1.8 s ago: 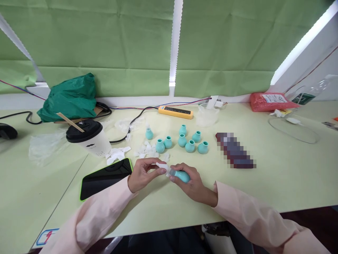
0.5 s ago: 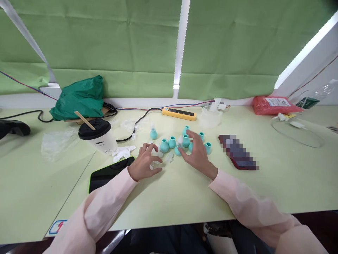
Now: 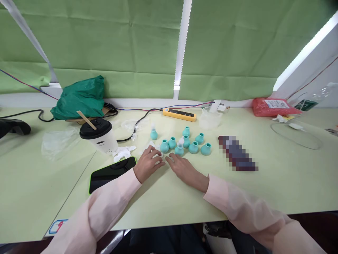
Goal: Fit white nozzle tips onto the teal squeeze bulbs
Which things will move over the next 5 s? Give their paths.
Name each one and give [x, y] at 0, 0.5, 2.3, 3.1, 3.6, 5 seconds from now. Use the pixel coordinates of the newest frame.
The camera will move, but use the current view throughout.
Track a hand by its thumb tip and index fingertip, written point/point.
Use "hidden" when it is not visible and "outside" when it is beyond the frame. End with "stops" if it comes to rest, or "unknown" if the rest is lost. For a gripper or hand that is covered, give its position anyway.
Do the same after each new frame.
teal squeeze bulb: [206, 149] [206, 149] [206, 149] [206, 149] [206, 148] [184, 165]
clear plastic nozzle connector: [168, 158] [173, 166] [175, 162] [172, 167] [167, 163] [169, 165]
left hand: [165, 163]/[163, 164] [171, 169]/[173, 165] [166, 165]/[169, 150] [172, 173]/[172, 164] [172, 167]/[170, 161] [170, 167]/[172, 163]
right hand: [177, 165]/[166, 161] [175, 166]/[175, 164] [178, 160]/[177, 162] [173, 169]/[173, 170] [204, 149]/[211, 142] [184, 173]/[178, 161]

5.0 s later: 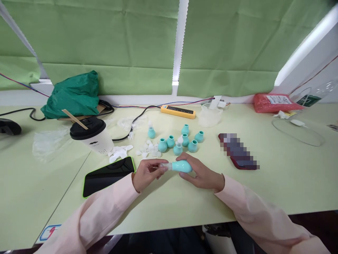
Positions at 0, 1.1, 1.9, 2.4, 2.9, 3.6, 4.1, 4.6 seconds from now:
white nozzle tip: hidden hidden [147, 169] [146, 169] [159, 166] stops
clear plastic nozzle connector: [167, 167] [171, 169] [176, 167] [176, 164] [171, 165] [170, 166] stops
left hand: [168, 168]/[169, 163] [166, 175]/[173, 168] [148, 152]/[151, 148] [146, 172]/[149, 167] [164, 174]/[163, 165] [163, 172]/[165, 162] [166, 174]/[169, 165] [165, 173]/[168, 163]
right hand: [182, 175]/[176, 162] [180, 170]/[176, 167] [181, 171]/[176, 166] [179, 169]/[177, 165] [178, 170]/[176, 164] [177, 175]/[175, 164] [175, 173]/[173, 165] [175, 173]/[173, 166]

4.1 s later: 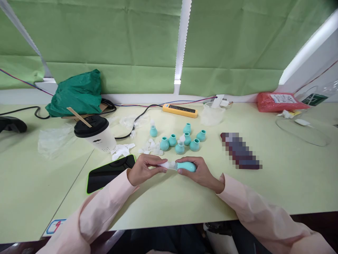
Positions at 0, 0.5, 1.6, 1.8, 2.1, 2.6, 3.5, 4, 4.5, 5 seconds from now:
teal squeeze bulb: [186, 167] [187, 167] [210, 144] stops
white nozzle tip: [165, 165] [164, 164] [217, 133] [215, 134] stops
clear plastic nozzle connector: [173, 165] [172, 166] [212, 138] [210, 139] hidden hidden hidden hidden hidden hidden
clear plastic nozzle connector: hidden hidden hidden hidden [156, 159] [163, 163] [167, 163] [168, 164] stops
left hand: [168, 172]/[172, 163] [167, 171]/[170, 161] [151, 157]/[151, 154] [154, 161]/[157, 154] [155, 160]/[155, 156] [162, 166]/[163, 156] [162, 162]/[163, 160] [163, 164]/[168, 162] [163, 165]/[169, 160] [164, 163]/[168, 158]
right hand: [178, 171]/[176, 164] [177, 171]/[175, 165] [211, 141]/[213, 134] [208, 142]/[212, 132] [207, 137]/[215, 124] [190, 149]/[187, 146] [168, 165]/[167, 160] [171, 165]/[168, 162] [172, 162]/[169, 165] [173, 161]/[170, 165]

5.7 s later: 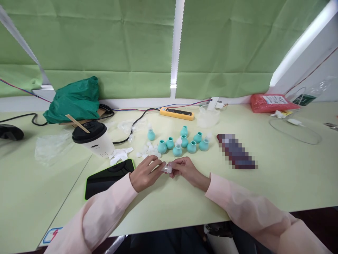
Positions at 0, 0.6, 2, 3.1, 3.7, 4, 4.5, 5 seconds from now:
teal squeeze bulb: [192, 147] [191, 148] [182, 167] [180, 173] [186, 182] [183, 175] [184, 167] [182, 169]
white nozzle tip: hidden hidden hidden hidden hidden hidden [146, 161] [155, 162]
clear plastic nozzle connector: [167, 169] [161, 164] [167, 165] [171, 174] [173, 170] [175, 168] [175, 165] [172, 166]
left hand: [163, 170]/[168, 165] [161, 168]/[161, 160] [164, 169]/[169, 162] [168, 178]/[176, 172] [172, 188]/[178, 179] [146, 156]/[142, 156] [147, 163]/[145, 160] [155, 165]/[156, 159]
right hand: [170, 164]/[168, 169] [190, 148]/[192, 138] [177, 172]/[174, 164] [175, 185]/[173, 176] [177, 187]/[175, 191] [176, 177]/[172, 175] [175, 174]/[173, 166] [174, 174]/[169, 166]

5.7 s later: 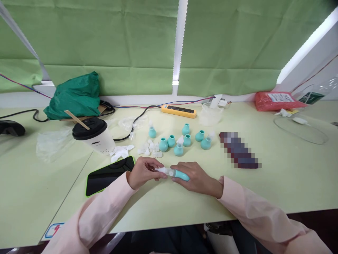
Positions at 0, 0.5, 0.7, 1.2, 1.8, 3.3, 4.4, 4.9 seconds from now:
teal squeeze bulb: [182, 176] [184, 173] [184, 174] [185, 173] [196, 148] hidden [193, 150] [193, 150]
white nozzle tip: [163, 170] [164, 168] [165, 169] [167, 171] [200, 141] hidden [197, 141] [197, 141]
clear plastic nozzle connector: [171, 172] [173, 171] [173, 171] [175, 172] [198, 145] hidden hidden hidden
left hand: [167, 177]/[163, 169] [166, 175]/[167, 166] [167, 177]/[167, 168] [168, 178]/[169, 170] [149, 156]/[150, 150] [163, 163]/[160, 160] [169, 169]/[170, 166] [168, 170]/[170, 166]
right hand: [174, 179]/[170, 171] [174, 178]/[172, 174] [175, 178]/[172, 176] [176, 179]/[172, 174] [197, 145]/[199, 146] [183, 165]/[186, 165] [175, 172]/[171, 165] [175, 171]/[172, 166]

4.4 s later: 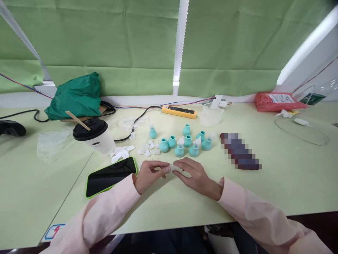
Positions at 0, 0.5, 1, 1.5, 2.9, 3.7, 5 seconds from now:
teal squeeze bulb: [164, 146] [164, 146] [164, 146] [164, 146] [164, 145] [160, 169] [174, 169]
clear plastic nozzle connector: [175, 168] [173, 168] [173, 171] [172, 172] [176, 173] [176, 169] [184, 158]
left hand: [170, 170]/[171, 167] [169, 171]/[171, 167] [170, 171]/[172, 168] [170, 172]/[169, 172] [166, 148]/[163, 140] [170, 176]/[170, 168] [180, 184]/[180, 159]
right hand: [176, 173]/[171, 166] [175, 172]/[173, 167] [174, 172]/[171, 169] [173, 174]/[171, 172] [177, 176]/[179, 171] [180, 175]/[175, 167] [181, 168]/[179, 160]

